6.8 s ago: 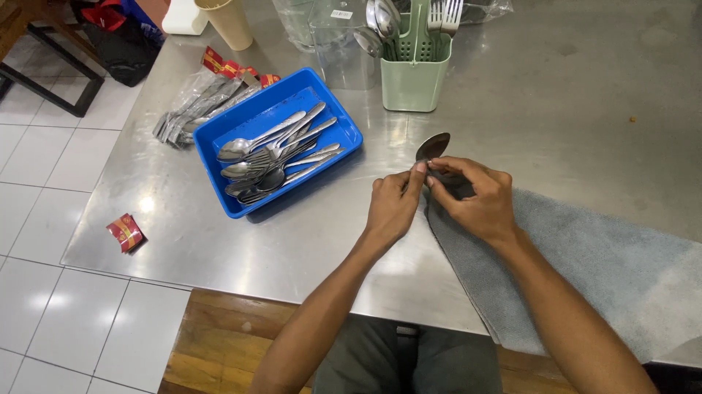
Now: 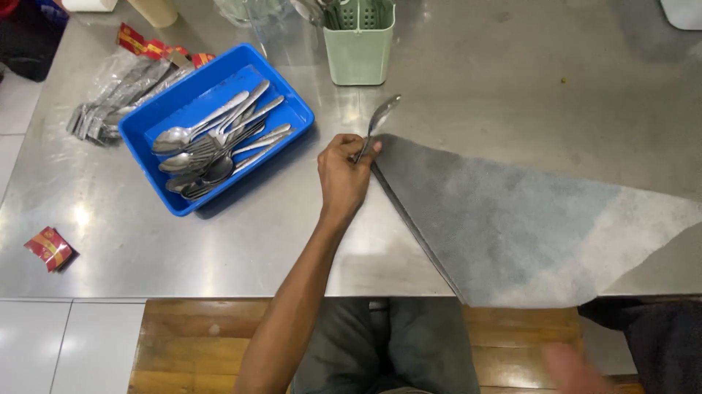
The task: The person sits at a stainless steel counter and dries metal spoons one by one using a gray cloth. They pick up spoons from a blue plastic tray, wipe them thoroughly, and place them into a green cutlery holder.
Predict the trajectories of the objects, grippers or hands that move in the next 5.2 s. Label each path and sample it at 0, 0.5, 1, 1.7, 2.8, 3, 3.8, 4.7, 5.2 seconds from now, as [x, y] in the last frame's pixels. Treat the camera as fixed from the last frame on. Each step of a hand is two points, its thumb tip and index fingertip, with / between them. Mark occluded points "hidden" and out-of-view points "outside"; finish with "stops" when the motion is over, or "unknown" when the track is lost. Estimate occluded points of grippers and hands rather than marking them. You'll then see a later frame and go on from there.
metal spoon: [370, 131] [352, 123] [353, 129] [354, 131] [387, 140] [391, 140] [384, 130] [394, 140] [391, 138]
gray cloth: [526, 224] [513, 216] [509, 222] [494, 220] [524, 219] [523, 217] [539, 210] [551, 229] [553, 229]
left hand: [377, 142]/[374, 151] [370, 137]/[365, 150] [364, 143]/[366, 148] [362, 142]/[360, 162] [384, 151]/[392, 143] [389, 148]/[396, 145] [380, 133]/[388, 132] [391, 144]/[398, 147] [384, 148]/[395, 144]

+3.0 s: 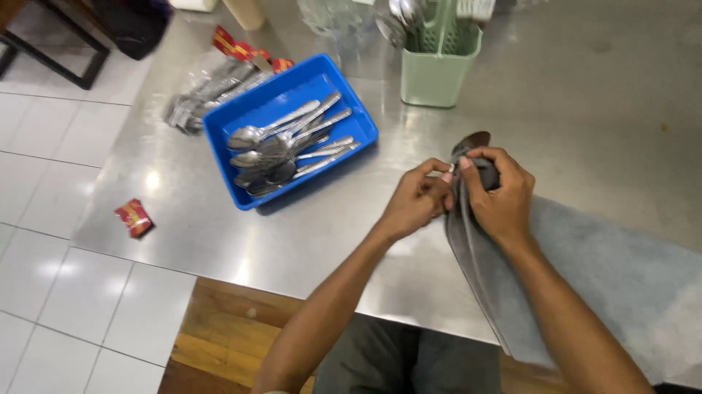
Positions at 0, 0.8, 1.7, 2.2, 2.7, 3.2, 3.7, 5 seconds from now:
gray cloth: [587, 276] [608, 272] [619, 296] [620, 295] [620, 293] [597, 285] stops
left hand: [448, 175]/[455, 173] [441, 158]/[450, 158] [450, 171]/[458, 174] [442, 173]/[454, 170] [443, 172]/[454, 172] [444, 174]/[457, 169] [445, 177]/[455, 168] [448, 175]/[457, 184]
right hand: [462, 156]/[467, 154] [482, 157]/[462, 150] [478, 151]/[483, 145] [479, 154]/[473, 149] [468, 164]/[457, 157] [459, 164]/[459, 156] [478, 155]/[471, 152] [476, 151]/[482, 146]

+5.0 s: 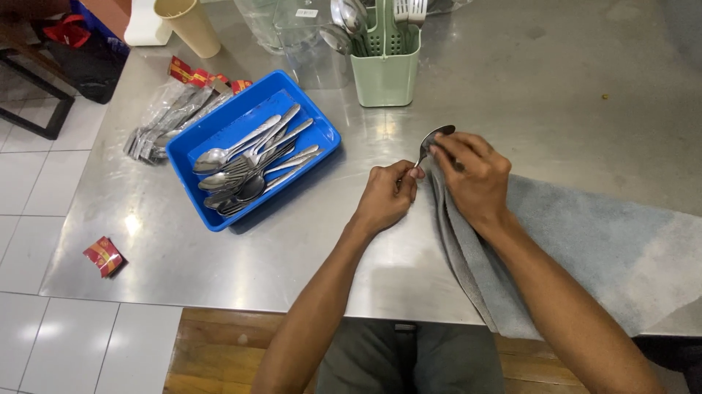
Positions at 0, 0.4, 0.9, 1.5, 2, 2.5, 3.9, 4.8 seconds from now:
gray cloth: [565, 252] [573, 254] [592, 254] [592, 255] [584, 251] [567, 251] [571, 251] [578, 254]
left hand: [413, 172]/[423, 179] [410, 170]/[420, 180] [411, 173]/[422, 182] [411, 172]/[421, 182] [411, 172]/[422, 181] [408, 169]/[420, 178] [411, 170]/[422, 178] [409, 167]/[414, 163]
right hand: [433, 145]/[437, 140] [430, 152]/[427, 153] [444, 143]/[439, 142] [446, 142]/[443, 140] [437, 149]/[435, 141] [424, 160]/[431, 146] [452, 132]/[454, 130] [444, 139]/[438, 130]

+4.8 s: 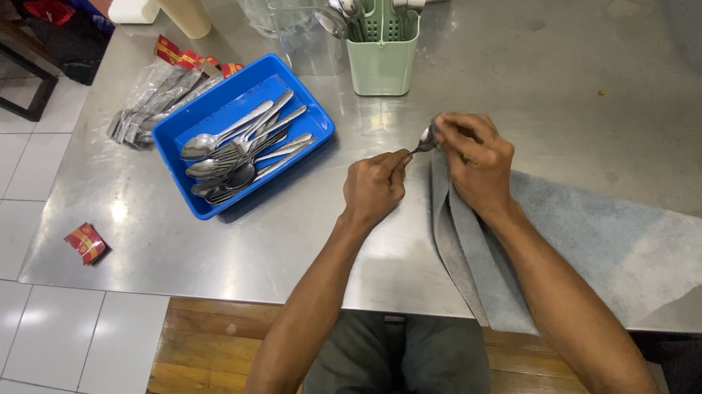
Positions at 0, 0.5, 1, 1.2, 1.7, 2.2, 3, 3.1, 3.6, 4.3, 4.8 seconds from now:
metal spoon: [417, 150] [412, 139] [412, 143] [416, 149] [408, 130] [397, 127] [391, 134] [392, 125] [387, 127] [418, 137] [427, 142]
gray cloth: [568, 250] [560, 247] [565, 248] [575, 250] [560, 245] [552, 246] [580, 244] [572, 250] [564, 247] [555, 250] [551, 249]
left hand: [403, 158]/[408, 154] [400, 159]/[407, 154] [402, 157]/[410, 160] [407, 159]/[414, 161] [404, 158]/[407, 171] [394, 143]/[396, 144] [417, 152]/[397, 141] [411, 150]/[401, 158] [400, 146]/[412, 141] [401, 145]/[407, 140] [408, 157]/[398, 139]
right hand: [438, 130]/[434, 121] [414, 152]/[407, 152] [426, 138]/[422, 137] [447, 122]/[450, 112] [416, 153]/[411, 135] [404, 158]/[414, 141] [407, 165]/[422, 142] [401, 170]/[416, 145] [407, 162]/[413, 153] [412, 153]/[412, 152] [413, 160]/[407, 144]

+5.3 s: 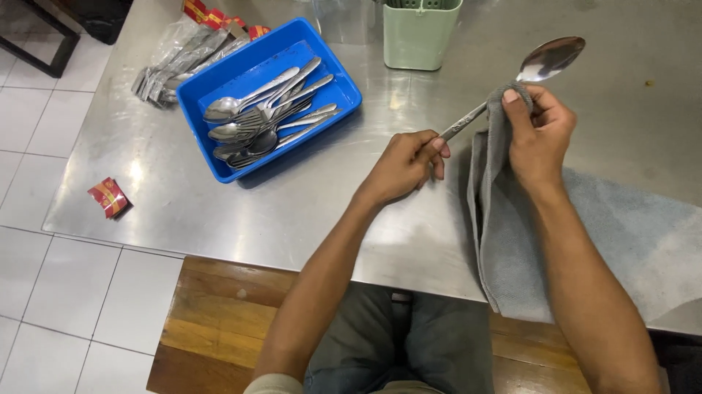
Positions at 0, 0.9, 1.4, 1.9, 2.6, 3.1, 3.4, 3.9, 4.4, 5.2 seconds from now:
metal spoon: [486, 106] [478, 108] [485, 102] [503, 95] [466, 102] [466, 107] [467, 105] [477, 104] [487, 104] [486, 107]
gray cloth: [592, 235] [572, 236] [579, 236] [591, 237] [584, 237] [577, 233] [578, 236] [586, 238] stops
left hand: [441, 142]/[448, 158] [436, 136]/[443, 157] [436, 135]/[441, 159] [438, 135]/[420, 157] [426, 138]/[444, 141] [420, 136]/[433, 133] [417, 137]/[433, 129] [422, 138]/[435, 135] [434, 128]/[437, 128] [428, 132]/[430, 138]
right hand: [503, 90]/[501, 97] [451, 123]/[462, 131] [458, 114]/[470, 124] [483, 106]/[488, 105] [448, 126]/[461, 116] [439, 134]/[454, 122] [439, 133]/[451, 121] [460, 115]/[469, 116] [451, 123]/[460, 122] [453, 120]/[463, 126]

